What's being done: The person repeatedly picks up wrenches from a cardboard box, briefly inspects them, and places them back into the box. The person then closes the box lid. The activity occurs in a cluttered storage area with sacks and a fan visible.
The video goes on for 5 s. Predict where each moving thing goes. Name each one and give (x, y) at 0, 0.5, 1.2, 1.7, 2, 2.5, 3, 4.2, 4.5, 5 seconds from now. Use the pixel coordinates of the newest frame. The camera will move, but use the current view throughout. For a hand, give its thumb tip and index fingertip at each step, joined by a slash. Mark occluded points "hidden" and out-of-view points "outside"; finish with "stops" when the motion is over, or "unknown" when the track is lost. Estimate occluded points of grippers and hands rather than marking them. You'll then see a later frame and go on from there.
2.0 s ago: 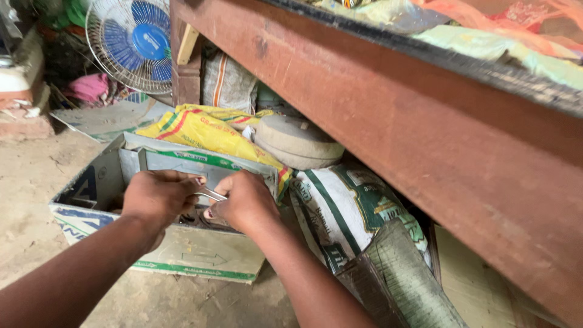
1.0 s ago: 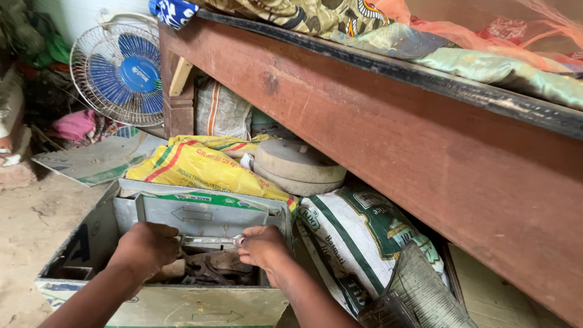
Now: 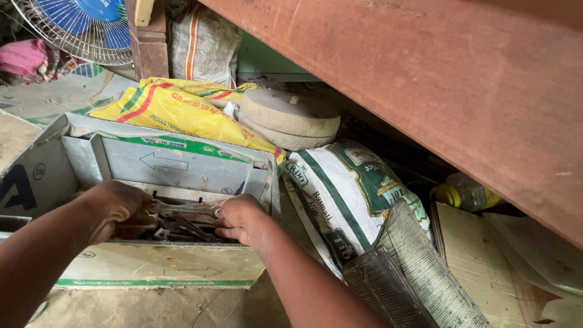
left hand: (151, 197)/(156, 208) (148, 210)/(163, 207) (149, 208)/(166, 202) (155, 209)/(167, 203) (156, 209)/(167, 201) (156, 219)/(167, 213) (155, 222)/(171, 211) (157, 231)/(176, 207) (152, 228)/(172, 205) (155, 231)/(170, 197)
right hand: (217, 212)/(213, 208) (220, 214)/(217, 210) (217, 206)/(215, 206) (211, 219)/(211, 215) (211, 221)/(214, 215) (211, 222)/(212, 217) (225, 232)/(221, 218) (223, 232)/(219, 223) stops

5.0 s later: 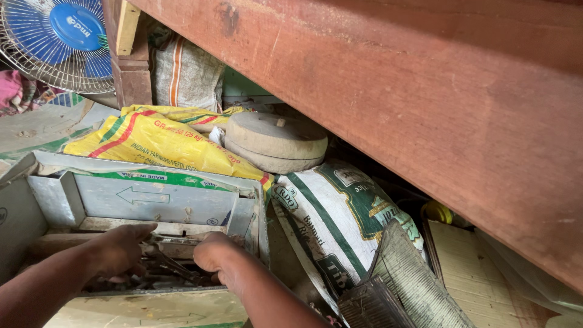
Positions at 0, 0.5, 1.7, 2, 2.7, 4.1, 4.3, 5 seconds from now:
left hand: (135, 262)/(152, 225) (132, 256)/(157, 222) (148, 260)/(164, 255) (138, 224)/(165, 205) outside outside outside outside
right hand: (204, 261)/(200, 249) (203, 258)/(198, 251) (204, 259)/(202, 254) (203, 250)/(202, 243) (80, 231)/(58, 220) outside outside outside

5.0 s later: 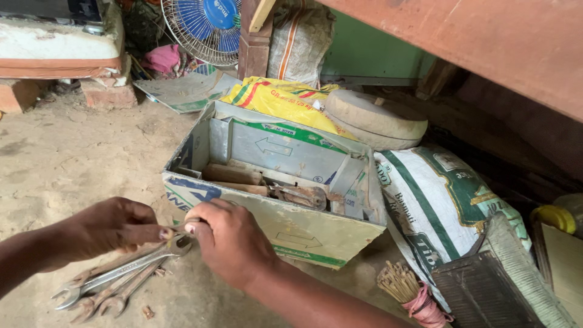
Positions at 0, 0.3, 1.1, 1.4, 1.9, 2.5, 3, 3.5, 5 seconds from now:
rusty open-ended wrench: (179, 229) (190, 204) (242, 152) (267, 159) (268, 183) (271, 188) (268, 193) (271, 194) (273, 197)
left hand: (171, 234)/(148, 250) (157, 197)/(153, 208) (197, 144)/(204, 134) (231, 155)/(236, 151) (251, 199)/(241, 189) (268, 200)/(250, 167) (263, 203)/(260, 175) (269, 203)/(259, 182) (269, 203)/(263, 203)
right hand: (193, 225)/(192, 224) (219, 202)/(218, 198) (283, 157)/(278, 155) (302, 165)/(298, 162) (294, 188)/(294, 184) (297, 190)/(295, 187) (293, 194)/(290, 194) (293, 197)/(289, 196) (290, 197)/(286, 198)

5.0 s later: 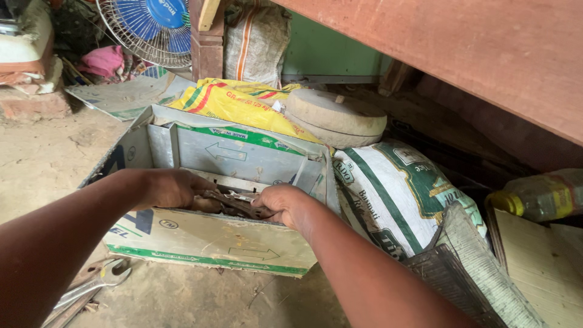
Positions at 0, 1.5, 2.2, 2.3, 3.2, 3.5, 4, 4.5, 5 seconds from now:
rusty open-ended wrench: (232, 202) (220, 199) (214, 197) (215, 199) hidden hidden hidden hidden hidden
left hand: (222, 210)/(219, 210) (215, 211)/(222, 203) (199, 196)/(209, 196) (199, 197)/(210, 199) (208, 176)/(218, 171) (197, 177)/(205, 166) (99, 194)/(93, 143) (73, 269)/(82, 252) (90, 275)/(86, 284)
right hand: (253, 201)/(249, 202) (234, 222)/(229, 202) (230, 224)/(226, 209) (229, 224)/(226, 210) (252, 180)/(240, 174) (248, 178)/(239, 162) (155, 233)/(140, 223) (100, 277)/(88, 271) (116, 285)/(105, 282)

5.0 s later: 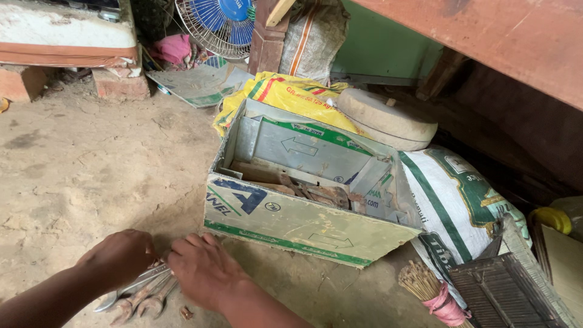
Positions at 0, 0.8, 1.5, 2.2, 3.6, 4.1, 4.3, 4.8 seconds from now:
long rusty wrench: hidden (169, 256) (171, 222) (231, 158) (299, 170) (285, 188) (284, 190) (291, 190)
left hand: (150, 256)/(146, 264) (166, 256)/(156, 260) (139, 207)/(141, 210) (183, 145)/(192, 145) (270, 171)/(274, 162) (252, 192)/(262, 190) (261, 199)/(272, 192) (272, 206)/(278, 178)
right hand: (186, 268)/(175, 265) (186, 254)/(178, 242) (205, 240)/(203, 236) (275, 170)/(269, 164) (329, 177)/(329, 170) (317, 192)/(316, 185) (318, 195)/(318, 189) (318, 197)/(317, 195)

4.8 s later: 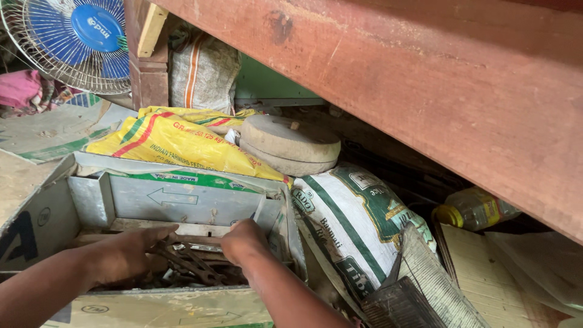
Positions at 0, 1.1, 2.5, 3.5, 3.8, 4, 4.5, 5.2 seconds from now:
left hand: (169, 266)/(179, 229) (169, 271)/(183, 234) (141, 213)/(169, 194) (19, 247)/(13, 197) outside (2, 284)/outside outside outside
right hand: (228, 242)/(229, 238) (235, 254)/(236, 250) (207, 213)/(188, 206) (95, 282)/(56, 282) (47, 308)/(1, 314) (25, 324)/outside outside outside

